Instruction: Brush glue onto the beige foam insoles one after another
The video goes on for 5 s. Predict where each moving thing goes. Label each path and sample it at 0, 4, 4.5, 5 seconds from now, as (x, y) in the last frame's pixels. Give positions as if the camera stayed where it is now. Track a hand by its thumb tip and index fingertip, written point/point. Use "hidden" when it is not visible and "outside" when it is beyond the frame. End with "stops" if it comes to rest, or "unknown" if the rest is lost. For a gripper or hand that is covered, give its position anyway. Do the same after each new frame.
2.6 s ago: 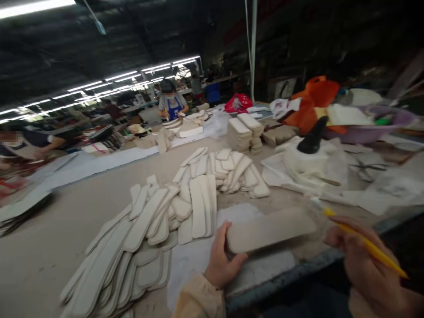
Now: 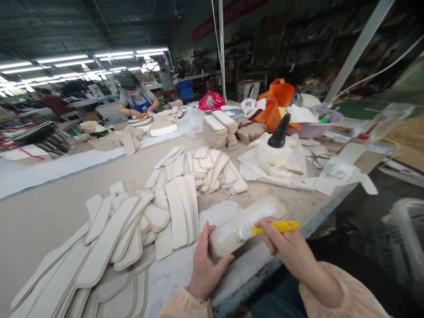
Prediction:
white foam insole layer: (176, 214) (176, 214) (173, 214) (168, 217)
left hand: (227, 258)/(205, 227) (183, 244)/(181, 236) (174, 244)/(179, 237) (134, 235)/(140, 223)

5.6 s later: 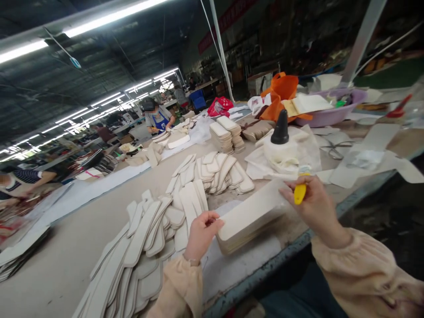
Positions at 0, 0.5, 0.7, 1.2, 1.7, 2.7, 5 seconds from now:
yellow-handled glue brush: (301, 188) (289, 198) (287, 198) (288, 200) (288, 201) (254, 221) (316, 211)
beige foam insole: (255, 226) (255, 226) (255, 226) (255, 226) (255, 226) (255, 226) (286, 281)
white foam insole layer: (252, 210) (250, 217) (250, 219) (248, 220) (248, 221) (244, 221) (285, 279)
left hand: (222, 220)/(220, 220) (223, 227)/(218, 222) (223, 227)/(219, 223) (223, 225)/(220, 223) (223, 225)/(220, 224) (224, 225)/(219, 223) outside/(283, 305)
right hand: (281, 190)/(295, 183) (273, 199)/(282, 194) (274, 200)/(281, 195) (281, 202)/(281, 199) (281, 203)/(280, 197) (245, 235)/(249, 223) (285, 210)/(304, 207)

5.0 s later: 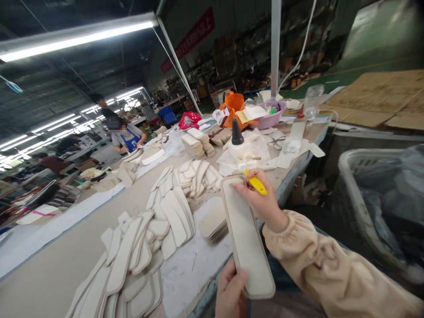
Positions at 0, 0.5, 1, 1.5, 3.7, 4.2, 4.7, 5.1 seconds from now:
yellow-handled glue brush: (254, 182) (255, 181) (251, 182) (252, 184) (216, 198) (218, 198) (255, 189) (269, 190)
beige foam insole: (247, 236) (248, 234) (243, 232) (245, 237) (192, 247) (172, 260) (121, 252) (128, 236)
white foam insole layer: (247, 236) (247, 234) (243, 232) (244, 237) (192, 247) (171, 258) (121, 249) (127, 235)
left hand: (245, 270)/(253, 259) (262, 275)/(261, 264) unknown
right hand: (237, 187)/(249, 182) (237, 185)/(249, 179) (234, 184)/(245, 180) (235, 186)/(245, 181) (203, 204)/(211, 198) (206, 205)/(212, 198) (246, 189)/(250, 188) (262, 189)/(261, 187)

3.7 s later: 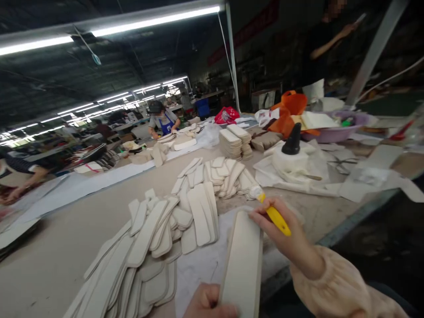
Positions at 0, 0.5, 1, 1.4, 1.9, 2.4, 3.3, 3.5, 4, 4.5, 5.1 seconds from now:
yellow-handled glue brush: (272, 213) (273, 213) (334, 220) (355, 228) (305, 233) (270, 221) (258, 258) (260, 235) (298, 217) (281, 229) (284, 227)
beige foam insole: (243, 269) (221, 275) (148, 231) (154, 224) stops
white foam insole layer: (243, 269) (220, 272) (148, 229) (153, 221) stops
right hand: (252, 214)/(262, 211) (255, 216)/(261, 210) (318, 216)/(320, 215) (343, 223)/(337, 219) (299, 228)/(286, 228) (261, 215)/(262, 225) (251, 250)/(252, 255) (254, 230)/(256, 242) (291, 217)/(291, 220) (280, 230)/(280, 233) (274, 222)/(275, 233)

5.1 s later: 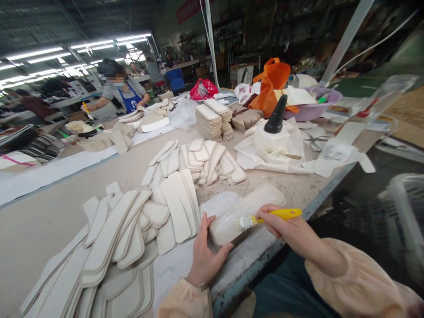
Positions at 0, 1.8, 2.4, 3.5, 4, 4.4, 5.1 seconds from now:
yellow-handled glue brush: (272, 216) hidden (319, 178) (279, 187) (257, 211) (273, 200) (302, 188)
white foam insole layer: (176, 210) (176, 213) (257, 209) (245, 214) (242, 213) (241, 213) (248, 212)
left hand: (227, 243)/(204, 214) (167, 238)/(169, 231) (223, 218)/(223, 227) (217, 224)/(214, 233) (217, 223)/(211, 234) unknown

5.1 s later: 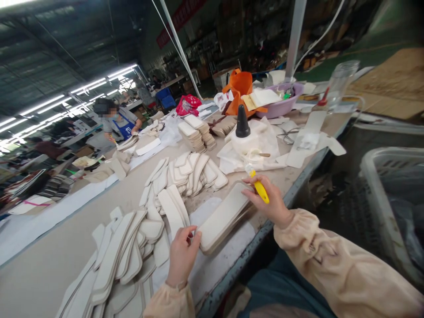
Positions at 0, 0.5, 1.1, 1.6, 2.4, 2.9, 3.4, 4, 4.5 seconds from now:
yellow-handled glue brush: (258, 186) (232, 187) (236, 201) (249, 192) (240, 193) (221, 189) (227, 191) (233, 203) (275, 198)
beige foam insole: (224, 218) (190, 238) (218, 306) (241, 314) (221, 315) (202, 302) (203, 289) (167, 286) (86, 280)
white foam insole layer: (223, 216) (198, 225) (223, 278) (238, 284) (231, 284) (214, 277) (213, 272) (183, 270) (88, 276)
left hand: (199, 232)/(197, 229) (191, 245)/(183, 226) (226, 289)/(229, 267) (233, 290)/(247, 279) unknown
right hand: (246, 192)/(250, 184) (205, 203)/(220, 187) (211, 218)/(224, 201) (226, 211)/(237, 194) (216, 206)/(228, 193) (199, 205)/(214, 188) (206, 207)/(218, 191) (215, 214)/(223, 199) (262, 197)/(265, 195)

